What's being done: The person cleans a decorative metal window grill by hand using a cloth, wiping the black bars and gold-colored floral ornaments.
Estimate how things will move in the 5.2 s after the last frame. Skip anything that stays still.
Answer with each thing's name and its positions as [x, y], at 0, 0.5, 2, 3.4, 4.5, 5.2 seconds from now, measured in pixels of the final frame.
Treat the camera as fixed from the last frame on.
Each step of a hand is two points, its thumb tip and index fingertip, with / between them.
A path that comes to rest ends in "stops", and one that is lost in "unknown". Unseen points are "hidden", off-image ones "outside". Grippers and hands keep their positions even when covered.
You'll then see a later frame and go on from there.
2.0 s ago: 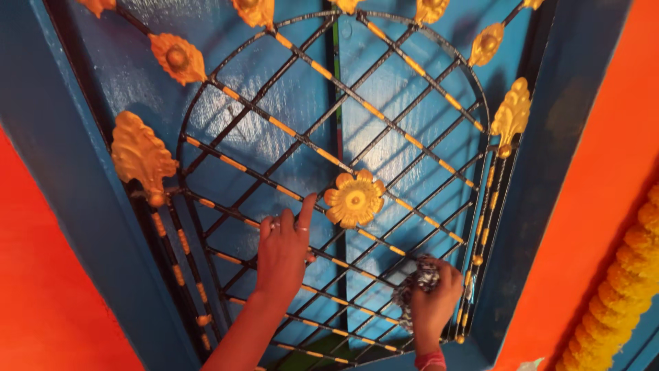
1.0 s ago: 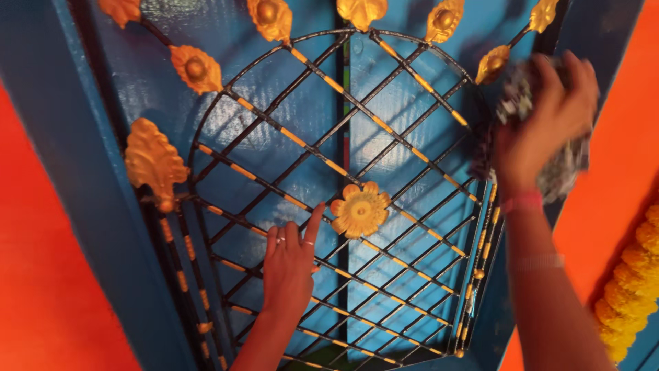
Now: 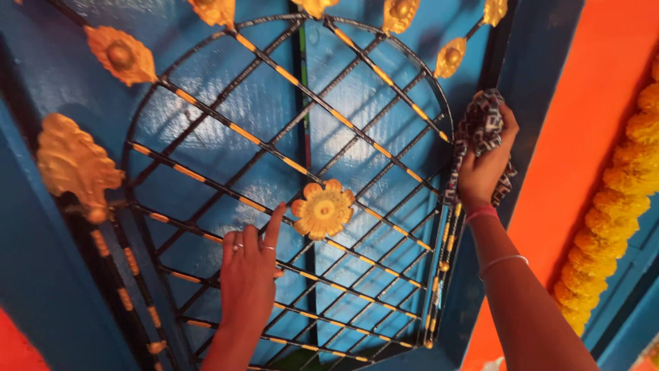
black-and-white patterned cloth: [481, 139] [448, 258] [455, 199] [441, 316] [329, 261] [316, 267]
left hand: [272, 268]/[279, 206] [271, 266]/[278, 206] [270, 266]/[280, 200] [267, 264]/[277, 206] [272, 282]/[276, 209] [254, 263]/[275, 204]
right hand: [474, 142]/[500, 106] [443, 257]/[464, 233] [456, 191]/[476, 169] [432, 314]/[448, 305] [315, 273]/[316, 253] [312, 282]/[321, 249]

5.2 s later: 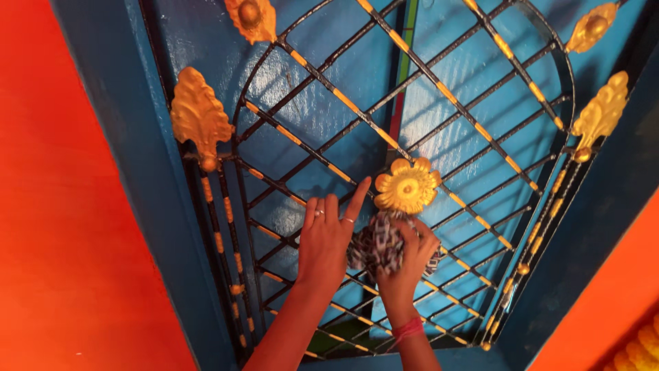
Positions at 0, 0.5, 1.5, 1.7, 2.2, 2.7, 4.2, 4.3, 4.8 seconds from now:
black-and-white patterned cloth: [389, 244] [450, 300] [385, 276] [416, 208] [413, 257] [366, 248] [336, 269] [343, 276] [448, 337]
left hand: [330, 230]/[364, 175] [348, 249]/[363, 179] [371, 259]/[379, 241] [357, 230]/[344, 200] [309, 237]/[321, 204] [307, 242]/[324, 196] [316, 237]/[329, 196] [313, 239]/[330, 197] [304, 243]/[327, 200]
right hand: [382, 258]/[398, 227] [450, 303]/[466, 289] [363, 291]/[376, 245] [388, 224]/[402, 196] [403, 286]/[398, 258] [341, 259]/[367, 237] [315, 276]/[330, 259] [329, 292]/[338, 271] [439, 338]/[455, 326]

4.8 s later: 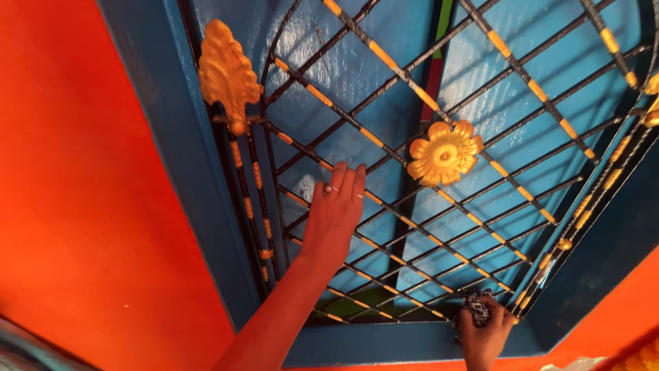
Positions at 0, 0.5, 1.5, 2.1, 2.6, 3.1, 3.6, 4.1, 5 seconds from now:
black-and-white patterned cloth: [475, 310] [358, 245] [323, 253] [326, 266] [370, 287] [407, 303] [412, 308] [418, 308] [412, 316]
left hand: [334, 212]/[358, 168] [339, 215]/[361, 165] [287, 253]/[311, 221] [285, 264]/[312, 230] [281, 254]/[310, 232] [277, 253]/[309, 231] [274, 258]/[312, 232] [281, 256]/[309, 230] [275, 256]/[310, 231]
right hand: [466, 311]/[484, 300] [338, 254]/[354, 234] [316, 267]/[315, 242] [321, 283]/[322, 257] [364, 307]/[359, 284] [397, 316]/[405, 297] [404, 307]/[419, 293] [408, 314]/[418, 295] [404, 311]/[424, 297]

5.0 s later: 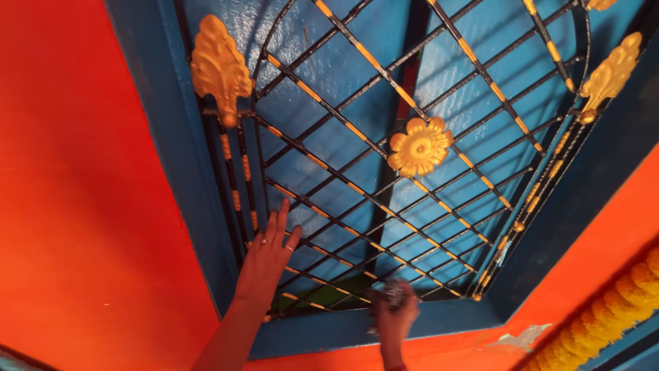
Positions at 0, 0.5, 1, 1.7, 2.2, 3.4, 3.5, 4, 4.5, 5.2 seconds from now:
black-and-white patterned cloth: [389, 300] [384, 301] [302, 290] [313, 272] [287, 227] [404, 294] [425, 301] [401, 308] [399, 321] [421, 328]
left hand: [261, 248]/[294, 223] [264, 247]/[294, 222] [265, 245]/[295, 222] [263, 248]/[290, 224] [269, 254]/[282, 232] [309, 329]/[307, 318] [300, 323]/[298, 326] [356, 319]/[350, 320] stops
right hand: [382, 296]/[400, 282] [375, 297]/[397, 281] [313, 312]/[301, 286] [308, 290]/[316, 262] [289, 248]/[279, 228] [401, 305]/[414, 290] [428, 306]/[448, 293] [386, 314]/[403, 301] [396, 335]/[404, 310] [423, 336]/[435, 315]

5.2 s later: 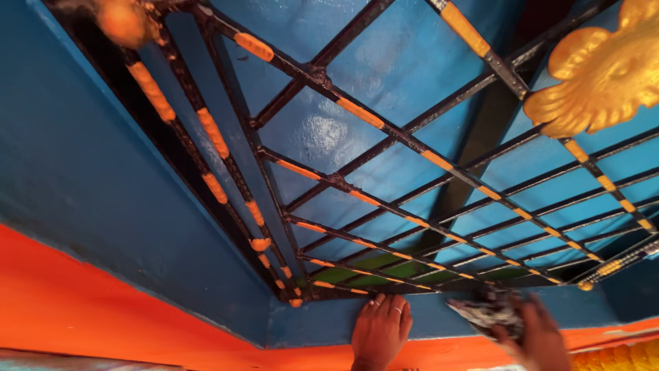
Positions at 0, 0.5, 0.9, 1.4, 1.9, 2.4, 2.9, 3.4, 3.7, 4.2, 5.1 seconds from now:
black-and-white patterned cloth: [492, 313] [552, 310] [545, 310] [557, 298] [512, 300] [444, 312] [330, 331] [335, 330] [321, 320] [296, 327] [410, 319]
left hand: [408, 307]/[400, 309] [405, 309]/[399, 306] [408, 307]/[401, 303] [407, 310]/[401, 307] [408, 309]/[400, 310] [409, 306]/[399, 310] [304, 307]/[303, 303] [308, 302]/[303, 299] [312, 308]/[301, 311] [301, 309]/[295, 306] [323, 285]/[317, 290]
right hand: [495, 325]/[513, 299] [552, 316]/[584, 291] [528, 320]/[574, 312] [550, 298]/[590, 288] [498, 304]/[542, 287] [430, 324]/[458, 294] [320, 347]/[325, 308] [329, 351]/[330, 311] [321, 343]/[329, 302] [305, 336]/[298, 304] [413, 328]/[420, 300]

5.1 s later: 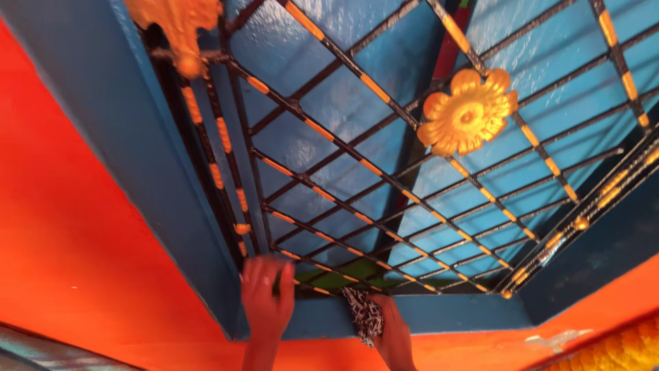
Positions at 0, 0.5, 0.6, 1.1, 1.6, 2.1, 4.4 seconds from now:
black-and-white patterned cloth: [364, 313] [368, 311] [373, 305] [337, 160] [510, 289] [358, 182] outside
left hand: [289, 263]/[284, 268] [329, 130]/[308, 102] [326, 131]/[309, 103] [311, 133]/[309, 103] [326, 135]/[311, 107] [322, 135]/[311, 105] [504, 81]/[533, 42]
right hand: [366, 322]/[372, 296] [368, 313]/[378, 286] [369, 305]/[384, 278] [325, 177]/[324, 159] [495, 276]/[518, 268] [347, 202]/[355, 182] outside

